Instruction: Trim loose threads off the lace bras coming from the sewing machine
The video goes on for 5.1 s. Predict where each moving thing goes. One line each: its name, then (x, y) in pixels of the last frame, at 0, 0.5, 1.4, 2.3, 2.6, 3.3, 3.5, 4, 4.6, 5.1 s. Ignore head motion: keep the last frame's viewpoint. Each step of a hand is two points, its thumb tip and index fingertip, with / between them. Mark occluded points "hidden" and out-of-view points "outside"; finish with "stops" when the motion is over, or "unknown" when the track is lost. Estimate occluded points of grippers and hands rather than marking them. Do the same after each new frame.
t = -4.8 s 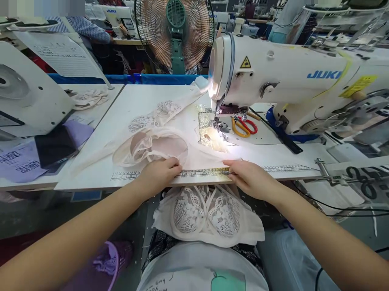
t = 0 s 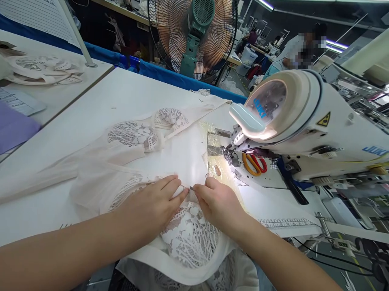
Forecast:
pale pink lace bra: (146, 212) (150, 206) (150, 203) (145, 202) (147, 201) (145, 199) (147, 200) (139, 203) (141, 202) (145, 202)
small flat gray blade: (192, 188) (194, 187) (212, 200) (193, 183) (210, 195) (209, 197) (220, 202) (204, 195) (217, 203) (222, 207)
left hand: (176, 204)/(186, 192) (176, 205)/(186, 191) (187, 200)/(194, 185) (190, 220)/(197, 195) (190, 220)/(199, 196) (188, 216)/(199, 196) (192, 212)/(198, 195) (198, 231)/(207, 209) (196, 228)/(209, 209) (199, 228)/(209, 209)
right hand: (203, 196)/(198, 198) (203, 192)/(198, 194) (216, 206)/(212, 209) (203, 188)/(201, 195) (218, 198)/(219, 209) (219, 202)/(218, 212) (227, 207)/(228, 219) (213, 201)/(206, 201) (228, 210)/(221, 213) (231, 214)/(226, 217)

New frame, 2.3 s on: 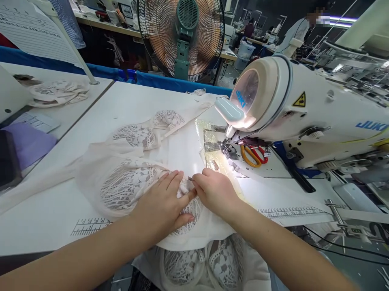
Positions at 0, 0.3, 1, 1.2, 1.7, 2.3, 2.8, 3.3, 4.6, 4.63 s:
pale pink lace bra: (146, 198) (148, 197) (145, 195) (146, 196) (140, 198) (141, 197) (144, 197) (132, 186) (134, 182) (133, 182)
small flat gray blade: (191, 179) (206, 189) (207, 190) (216, 194) (201, 189) (214, 195) (219, 199) (226, 203) (212, 192) (214, 193)
left hand: (189, 212)/(195, 189) (189, 212)/(197, 190) (187, 209)/(196, 190) (190, 204)/(195, 189) (197, 222)/(204, 201) (195, 219)/(207, 201) (197, 219)/(206, 201) (200, 212)/(202, 194) (206, 217)/(209, 198) (206, 217)/(209, 198)
right hand: (200, 183)/(199, 190) (215, 191)/(216, 200) (216, 195)/(215, 204) (223, 198)/(225, 209) (209, 194)/(204, 195) (224, 201)/(219, 205) (228, 205)/(224, 208) (230, 207)/(229, 212) (221, 199)/(218, 201) (224, 200)/(221, 203)

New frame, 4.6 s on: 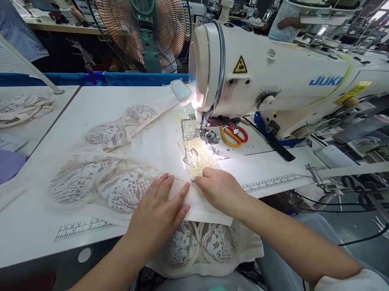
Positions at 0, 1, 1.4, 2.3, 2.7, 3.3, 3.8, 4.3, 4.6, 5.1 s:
pale pink lace bra: (100, 184) (108, 182) (113, 183) (124, 183) (131, 181) (128, 182) (113, 188) (108, 195) (161, 199) (150, 203)
small flat gray blade: (193, 180) (205, 185) (212, 183) (223, 188) (212, 190) (213, 189) (251, 161) (260, 146) stops
left hand: (185, 204)/(187, 186) (204, 213)/(204, 191) (210, 218)/(207, 194) (226, 220)/(224, 194) (228, 217)/(227, 198) (225, 218)/(228, 197) (219, 217)/(229, 201) (219, 223)/(226, 207) (215, 209)/(219, 207) outside/(235, 290)
right hand: (203, 185)/(201, 188) (218, 191)/(216, 195) (226, 188)/(221, 190) (241, 192)/(231, 190) (226, 193)/(220, 191) (230, 193)/(223, 191) (262, 165)/(256, 157) (226, 200)/(226, 200) unknown

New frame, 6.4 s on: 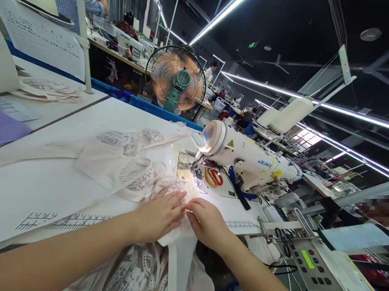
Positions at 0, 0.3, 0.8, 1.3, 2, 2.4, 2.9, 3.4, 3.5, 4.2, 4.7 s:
pale pink lace bra: (149, 188) (160, 176) (159, 177) (163, 175) (164, 176) (165, 172) (166, 171) (169, 171) (167, 167) (177, 158) (176, 153)
left hand: (180, 221)/(187, 209) (185, 200)/(191, 187) (188, 192)/(191, 181) (188, 191)/(191, 181) (194, 192)/(194, 177) (194, 187)/(193, 176) (195, 186)/(193, 175) (181, 196)/(189, 183) (175, 191)/(182, 177) (175, 181)/(180, 168) (175, 171)/(180, 162)
right hand: (190, 213)/(183, 212) (192, 218)/(186, 204) (202, 193)/(195, 182) (210, 198)/(207, 199) (197, 210)/(194, 197) (199, 207)/(196, 194) (198, 206)/(195, 194) (202, 204)/(197, 196) (200, 203)/(196, 196) (197, 196)/(197, 196) (194, 191)/(196, 190)

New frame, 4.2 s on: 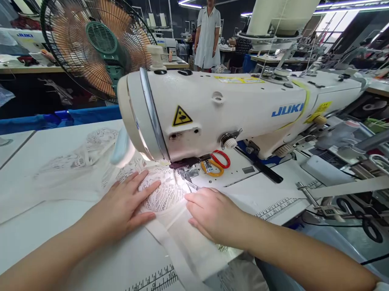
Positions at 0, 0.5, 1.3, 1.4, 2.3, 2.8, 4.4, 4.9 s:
pale pink lace bra: (137, 179) (133, 173) (129, 172) (128, 171) (132, 167) (131, 165) (124, 160) (123, 159)
left hand: (154, 211)/(158, 183) (150, 194)/(155, 173) (179, 224)/(177, 201) (179, 221)/(176, 199) (179, 216)/(173, 193) (178, 211)/(173, 187) unknown
right hand: (191, 221)/(193, 216) (185, 213)/(189, 206) (179, 218)/(181, 195) (179, 219)/(181, 195) (205, 209)/(204, 197) (208, 209)/(203, 201) (211, 213)/(201, 214) (203, 216)/(194, 207)

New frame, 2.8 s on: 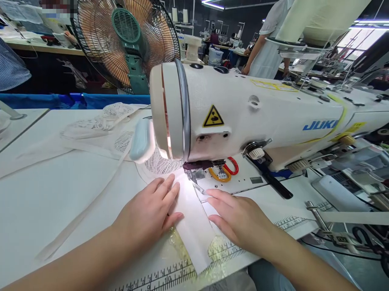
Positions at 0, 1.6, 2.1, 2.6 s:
pale pink lace bra: (141, 158) (134, 152) (134, 150) (133, 149)
right hand: (214, 215)/(209, 206) (217, 220)/(207, 220) (207, 221)/(198, 210) (200, 216)/(198, 206)

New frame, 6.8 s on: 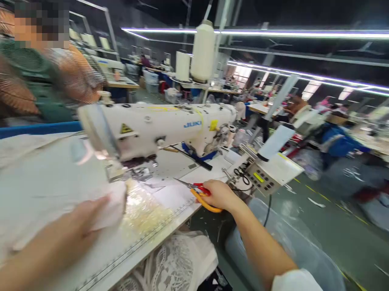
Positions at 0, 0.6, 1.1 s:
pale pink lace bra: (55, 218) outside outside
scissors with red and orange handles: (198, 192) (192, 256) outside
left hand: (92, 220)/(114, 191) outside outside
right hand: (194, 203)/(204, 198) (173, 280)/(165, 267) outside

